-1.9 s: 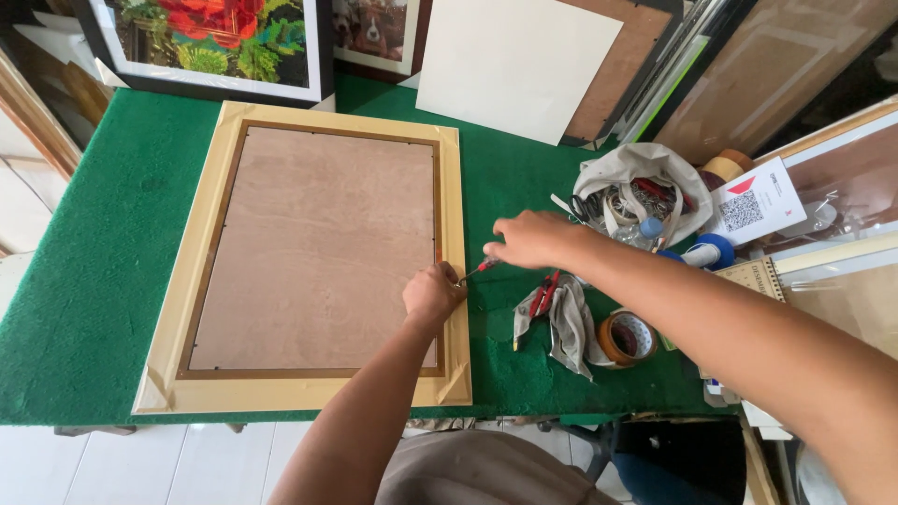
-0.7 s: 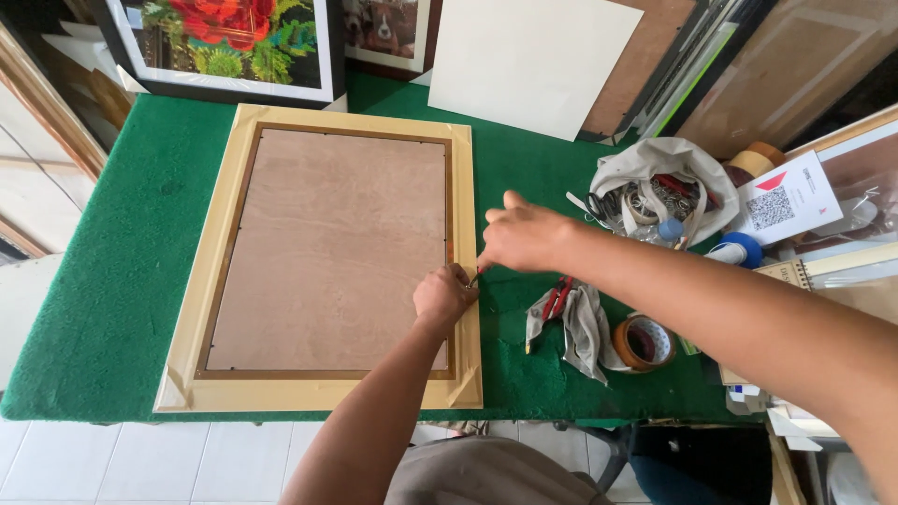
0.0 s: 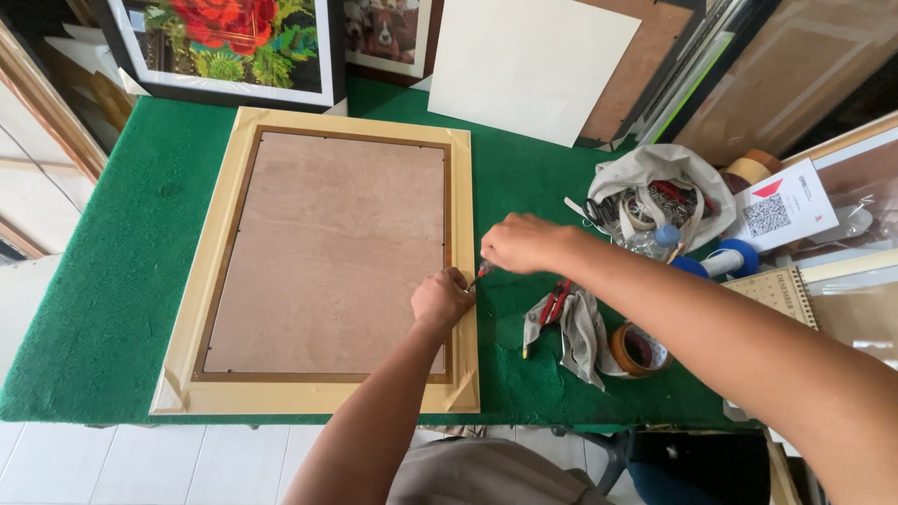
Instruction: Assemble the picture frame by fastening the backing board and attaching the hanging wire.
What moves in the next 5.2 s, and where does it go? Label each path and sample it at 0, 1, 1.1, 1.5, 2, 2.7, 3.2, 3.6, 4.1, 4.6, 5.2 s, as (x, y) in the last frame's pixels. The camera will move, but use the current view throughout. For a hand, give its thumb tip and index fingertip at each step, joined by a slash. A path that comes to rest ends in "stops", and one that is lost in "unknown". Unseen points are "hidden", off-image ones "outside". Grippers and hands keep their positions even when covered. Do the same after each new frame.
red and grey screwdriver: (484, 269) (485, 273) (492, 268) (479, 273) (479, 276) (484, 272) (476, 272) (512, 226) (493, 287) (513, 281) (499, 290)
left hand: (477, 296)/(465, 290) (475, 298)/(467, 292) (476, 296)/(467, 291) (475, 295)/(468, 292) (473, 296)/(466, 291) (474, 296)/(467, 291) (473, 297)/(468, 293) (468, 286)/(456, 280) (439, 302)/(446, 290) (427, 300)/(433, 291) (454, 323)/(457, 310)
right hand: (488, 251)/(499, 264) (487, 259)/(496, 271) (493, 254)/(507, 274) (480, 267)/(485, 273) (492, 273)/(488, 273) (481, 257)/(498, 265) (478, 272)/(479, 279) (530, 224)/(525, 233) (485, 318)/(493, 308) (498, 306)/(503, 315) (468, 320)/(473, 312)

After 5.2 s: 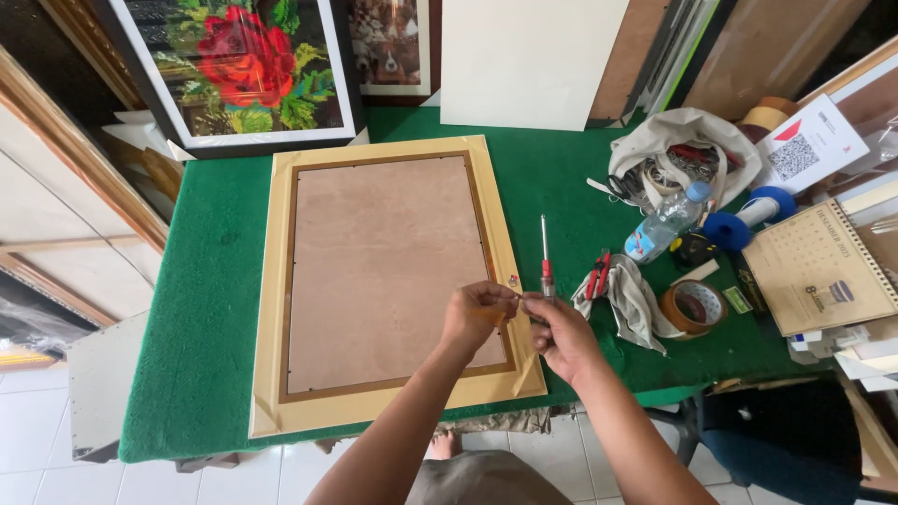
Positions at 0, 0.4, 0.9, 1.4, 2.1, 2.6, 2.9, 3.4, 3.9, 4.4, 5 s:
red and grey screwdriver: (547, 272) (552, 285) (528, 307) (341, 330) (229, 352) (218, 340) (213, 339) (217, 344) (210, 348) (176, 302) (177, 296)
small metal D-ring hanger: (515, 299) (523, 315) (469, 315) (264, 310) (230, 312) (230, 310) (226, 309) (230, 311) (227, 320) (249, 314) (247, 314)
left hand: (511, 309)/(512, 298) (522, 327)/(518, 315) (468, 327)/(468, 318) (259, 314)/(262, 314) (227, 315)/(230, 315) (228, 315)/(233, 312) (218, 316)/(229, 311) (223, 316)/(236, 313) (222, 327)/(233, 326) (241, 313)/(249, 314) (237, 316)/(248, 312)
right hand: (524, 304)/(527, 297) (530, 317)/(530, 310) (504, 322)/(512, 329) (326, 346)/(332, 356) (219, 377)/(245, 359) (213, 359)/(235, 340) (205, 359)/(229, 341) (211, 361)/(221, 363) (204, 363)/(223, 362) (186, 301)/(185, 291) (184, 296)/(181, 288)

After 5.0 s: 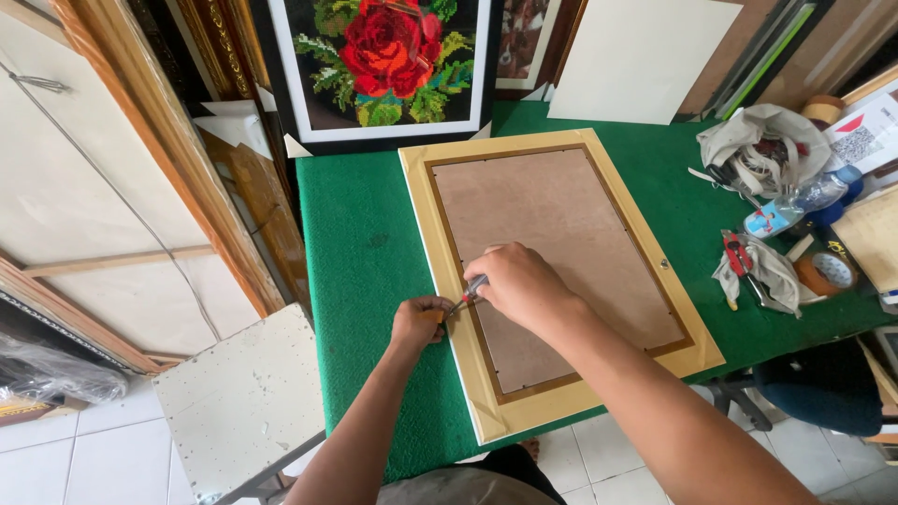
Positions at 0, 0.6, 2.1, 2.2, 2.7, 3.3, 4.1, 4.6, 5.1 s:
red and grey screwdriver: (471, 292) (467, 293) (465, 300) (465, 303) stops
left hand: (440, 314)/(449, 309) (443, 312)/(449, 308) (450, 316)/(440, 312) (450, 335)/(440, 320) (462, 349)/(450, 322) (478, 359)/(468, 331) (479, 362)/(476, 331) stops
right hand: (485, 291)/(472, 283) (482, 289)/(469, 285) (468, 281)/(481, 290) (468, 271)/(490, 285) (464, 283)/(471, 290) (465, 286)/(484, 297) (480, 302)/(467, 305) (482, 294)/(473, 303) (481, 298)/(465, 308)

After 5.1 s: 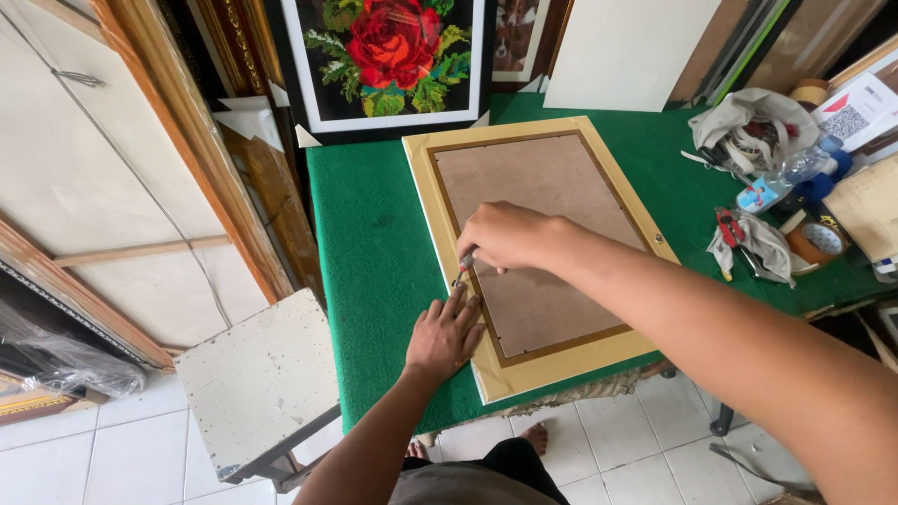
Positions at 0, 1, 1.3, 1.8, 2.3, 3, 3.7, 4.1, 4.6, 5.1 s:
right hand: (480, 254)/(466, 265) (471, 257)/(479, 265) (487, 255)/(471, 260) (480, 256)/(470, 267) (483, 261)/(472, 271) (469, 243)/(476, 247) (477, 253)/(456, 243) (470, 243)/(489, 258) (453, 243)/(478, 263) (459, 251)/(473, 258)

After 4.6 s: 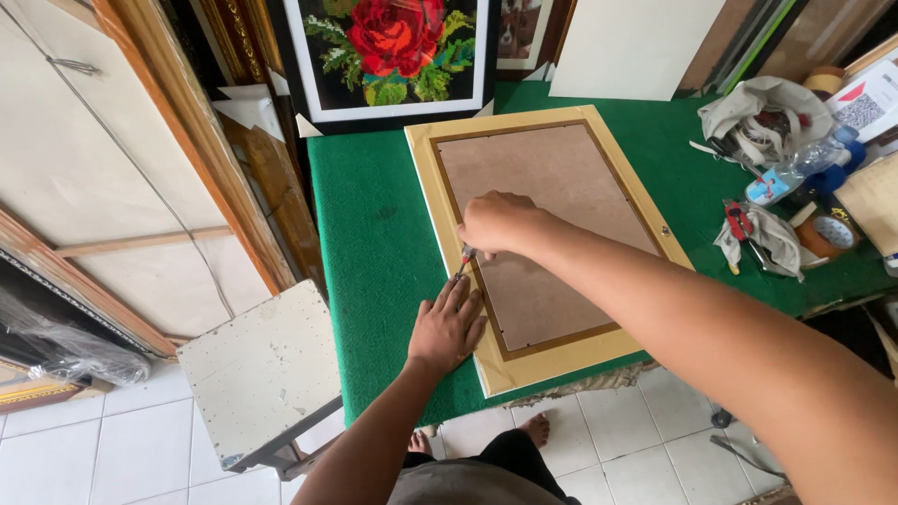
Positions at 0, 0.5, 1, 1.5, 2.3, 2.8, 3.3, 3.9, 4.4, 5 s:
red and grey screwdriver: (467, 255) (462, 259) (466, 258) (464, 257) (466, 254) (468, 251) (470, 253) (468, 258) (471, 235) (647, 214)
left hand: (483, 318)/(479, 292) (483, 318)/(478, 291) (484, 319)/(480, 292) (482, 318)/(478, 292) (481, 318)/(478, 291) (483, 318)/(479, 290) (482, 317)/(479, 290) (482, 317)/(479, 291) (484, 318)/(479, 291) (549, 259)/(554, 263)
right hand: (458, 234)/(484, 254) (464, 242)/(478, 249) (468, 239)/(485, 247) (464, 236)/(478, 243) (480, 239)/(474, 246) (489, 239)/(467, 241) (486, 248)/(467, 244) (477, 240)/(476, 256) (474, 216)/(491, 234) (630, 244)/(629, 242)

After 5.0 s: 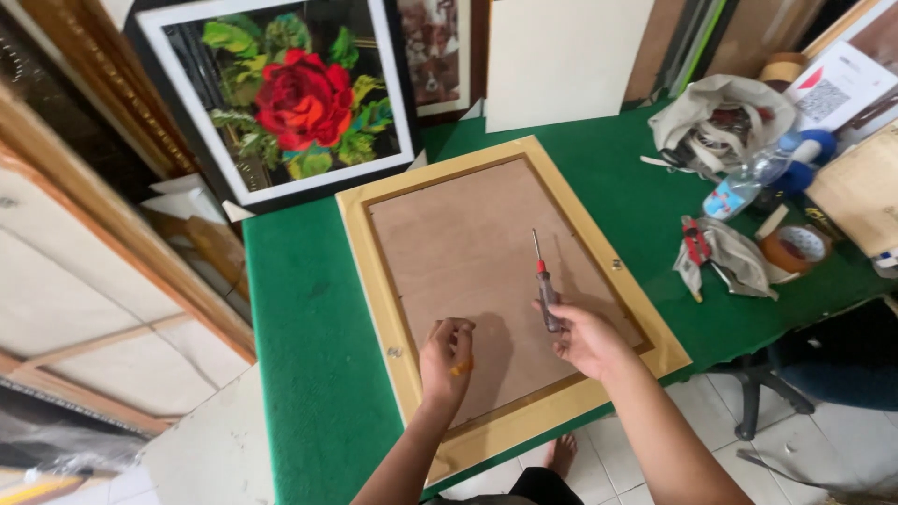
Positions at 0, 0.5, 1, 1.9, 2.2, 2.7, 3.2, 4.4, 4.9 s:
red and grey screwdriver: (544, 278) (678, 260) (661, 277) stops
blue spool of white string: (801, 160) (801, 160) (801, 160) (801, 160) (801, 160) (803, 161) (813, 112) (792, 136) (688, 202)
length of white hanging string: hidden hidden hidden hidden hidden hidden hidden (688, 65) (533, 244)
left hand: (466, 327)/(473, 329) (676, 253)/(683, 260) (749, 184)/(748, 196) (732, 139)/(732, 147) (744, 131)/(747, 135) (743, 119)/(746, 121) (753, 103)/(750, 102) (601, 75)/(613, 83) (390, 290)/(393, 294)
right hand: (541, 306)/(544, 301) (694, 282)/(699, 259) (805, 187)/(791, 189) (765, 121)/(757, 127) (817, 122)/(813, 128) (814, 134)/(812, 135) (798, 117)/(794, 101) (773, 67)/(768, 72) (665, 203)/(660, 206)

